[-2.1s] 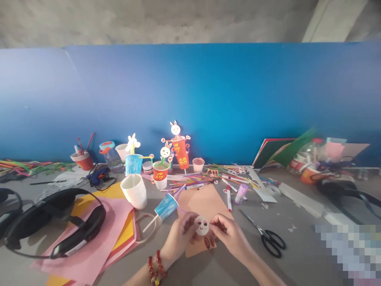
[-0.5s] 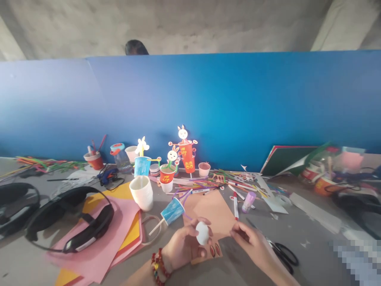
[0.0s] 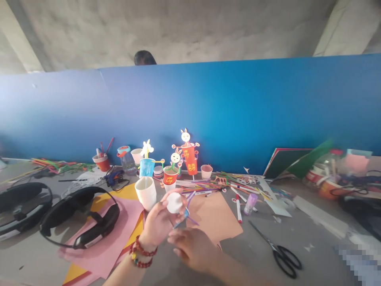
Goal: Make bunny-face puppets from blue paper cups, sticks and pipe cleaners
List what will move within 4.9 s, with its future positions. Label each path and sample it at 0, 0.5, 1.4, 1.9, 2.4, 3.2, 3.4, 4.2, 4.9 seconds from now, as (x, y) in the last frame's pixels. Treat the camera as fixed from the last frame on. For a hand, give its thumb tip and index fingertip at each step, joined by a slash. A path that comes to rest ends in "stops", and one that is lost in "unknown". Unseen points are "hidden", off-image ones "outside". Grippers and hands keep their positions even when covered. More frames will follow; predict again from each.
round white paper bunny face: (174, 203) (171, 203) (198, 216) (213, 224) hidden hidden hidden hidden hidden
thin roll of tape: (155, 234) (154, 242) (192, 224) (213, 214) (210, 216) (205, 216) (205, 216) (205, 216) (196, 225)
left hand: (169, 201)/(179, 189) (171, 200)/(177, 195) (209, 226)/(209, 226) (204, 223)/(207, 228) (206, 227)/(211, 229) (203, 221)/(205, 227) (203, 222)/(204, 228) (203, 221)/(199, 228) (199, 221)/(202, 223)
right hand: (177, 251)/(169, 244) (162, 250)/(161, 249) (215, 225)/(211, 230) (222, 219)/(223, 212) (218, 218)/(220, 222) (214, 224)/(215, 231) (213, 225)/(214, 233) (212, 227)/(211, 233) (219, 224)/(219, 224)

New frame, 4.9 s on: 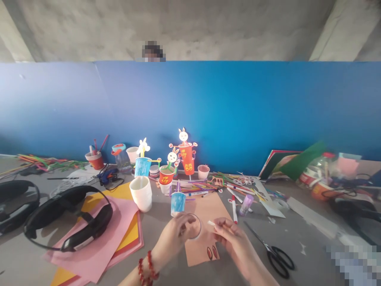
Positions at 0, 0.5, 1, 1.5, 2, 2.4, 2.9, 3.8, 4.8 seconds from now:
round white paper bunny face: hidden (198, 232) (198, 234) (199, 232) (201, 231) (209, 232) (249, 246) (204, 230) (201, 216)
small white piece of tape: (211, 223) (199, 231) hidden hidden hidden hidden hidden hidden (215, 195)
left hand: (195, 223)/(198, 225) (189, 207)/(209, 221) (190, 207)/(209, 220) (191, 206)/(210, 220) (191, 207)/(208, 221) (196, 215)/(205, 229) (210, 236)/(216, 254) (200, 225)/(197, 233) (205, 215)/(203, 215)
right hand: (216, 225)/(215, 225) (203, 228)/(203, 233) (202, 225)/(202, 230) (203, 224)/(203, 228) (203, 224)/(205, 227) (215, 222)/(216, 229) (236, 223)/(237, 236) (217, 223)/(216, 224) (221, 212)/(218, 198)

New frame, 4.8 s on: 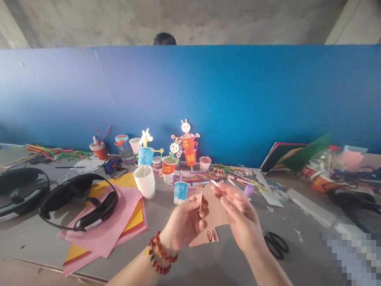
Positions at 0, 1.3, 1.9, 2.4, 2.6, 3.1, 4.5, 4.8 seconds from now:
round white paper bunny face: (201, 203) (205, 212) (188, 218) (190, 222) (190, 223) (191, 222) (201, 218) (200, 216)
small white piece of tape: (214, 183) (214, 190) (202, 214) (193, 212) (193, 212) hidden hidden hidden
left hand: (204, 201)/(203, 201) (202, 206)/(201, 209) (196, 207)/(200, 210) (200, 206)/(210, 214) (199, 205)/(210, 215) (201, 207)/(205, 221) (197, 208)/(195, 215) (196, 206)/(194, 212)
right hand: (220, 198)/(217, 186) (213, 208)/(215, 193) (209, 213)/(209, 218) (198, 209)/(198, 216) (198, 208)/(198, 215) (197, 206)/(199, 212) (204, 208)/(205, 197) (204, 205)/(203, 211)

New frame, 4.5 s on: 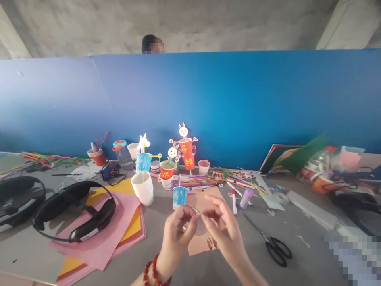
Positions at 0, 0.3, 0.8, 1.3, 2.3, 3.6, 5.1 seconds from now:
round white paper bunny face: (201, 225) (200, 223) (204, 216) (204, 218) (203, 220) (204, 221) (205, 222)
left hand: (196, 215)/(195, 221) (196, 212)/(194, 219) (204, 207)/(199, 212) (203, 212)/(201, 218) (203, 216)/(204, 220) (203, 219)/(205, 224) (204, 219)/(206, 224)
right hand: (204, 215)/(205, 202) (204, 211)/(203, 217) (208, 207)/(204, 203) (209, 210)/(206, 208) (209, 215)/(204, 218) (211, 217)/(207, 220) (213, 219)/(208, 222)

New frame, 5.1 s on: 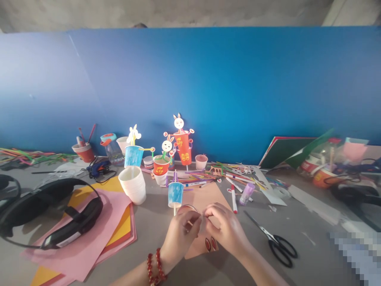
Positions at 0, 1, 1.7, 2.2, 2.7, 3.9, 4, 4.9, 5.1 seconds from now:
round white paper bunny face: (202, 222) (203, 222) (203, 223) (198, 213) (196, 212) (201, 218) (200, 218) (202, 221) (200, 219)
left hand: (201, 219)/(203, 224) (201, 222)/(205, 225) (200, 221)/(202, 226) (193, 209)/(193, 213) (192, 208)/(193, 212) (197, 212)/(197, 218) stops
right hand: (211, 218)/(205, 221) (208, 217)/(206, 222) (210, 217)/(211, 223) (227, 202)/(229, 209) (215, 249)/(208, 240) (213, 253)/(205, 243) (213, 253)/(204, 242) (214, 249)/(210, 247) (214, 252)/(210, 247)

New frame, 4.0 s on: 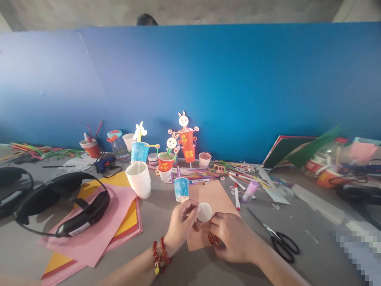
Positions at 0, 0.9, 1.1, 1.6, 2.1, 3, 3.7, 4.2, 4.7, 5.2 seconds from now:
round white paper bunny face: (204, 212) (206, 215) (204, 213) (205, 218) (207, 222) (214, 227) (210, 223) (210, 219) (207, 216) (208, 213)
red and peach paper bunny ear: (211, 238) (211, 239) (211, 239) (211, 239) (213, 230) (216, 215) (219, 219) (219, 213) (220, 211) hidden
left hand: (201, 207)/(201, 212) (203, 209)/(203, 214) (201, 208)/(202, 214) (199, 210)/(202, 218) (201, 215)/(204, 220) (208, 221)/(211, 227) (208, 213)/(207, 220) (206, 211)/(207, 216) (204, 208)/(203, 215) (205, 211)/(211, 216)
right hand: (216, 246)/(207, 236) (217, 243)/(213, 241) (217, 245)/(213, 240) (216, 237)/(212, 238) (218, 229)/(218, 233) (220, 213)/(224, 222) (218, 222)/(216, 225) (218, 214)/(216, 220) (219, 211)/(221, 216) (216, 220)/(219, 226)

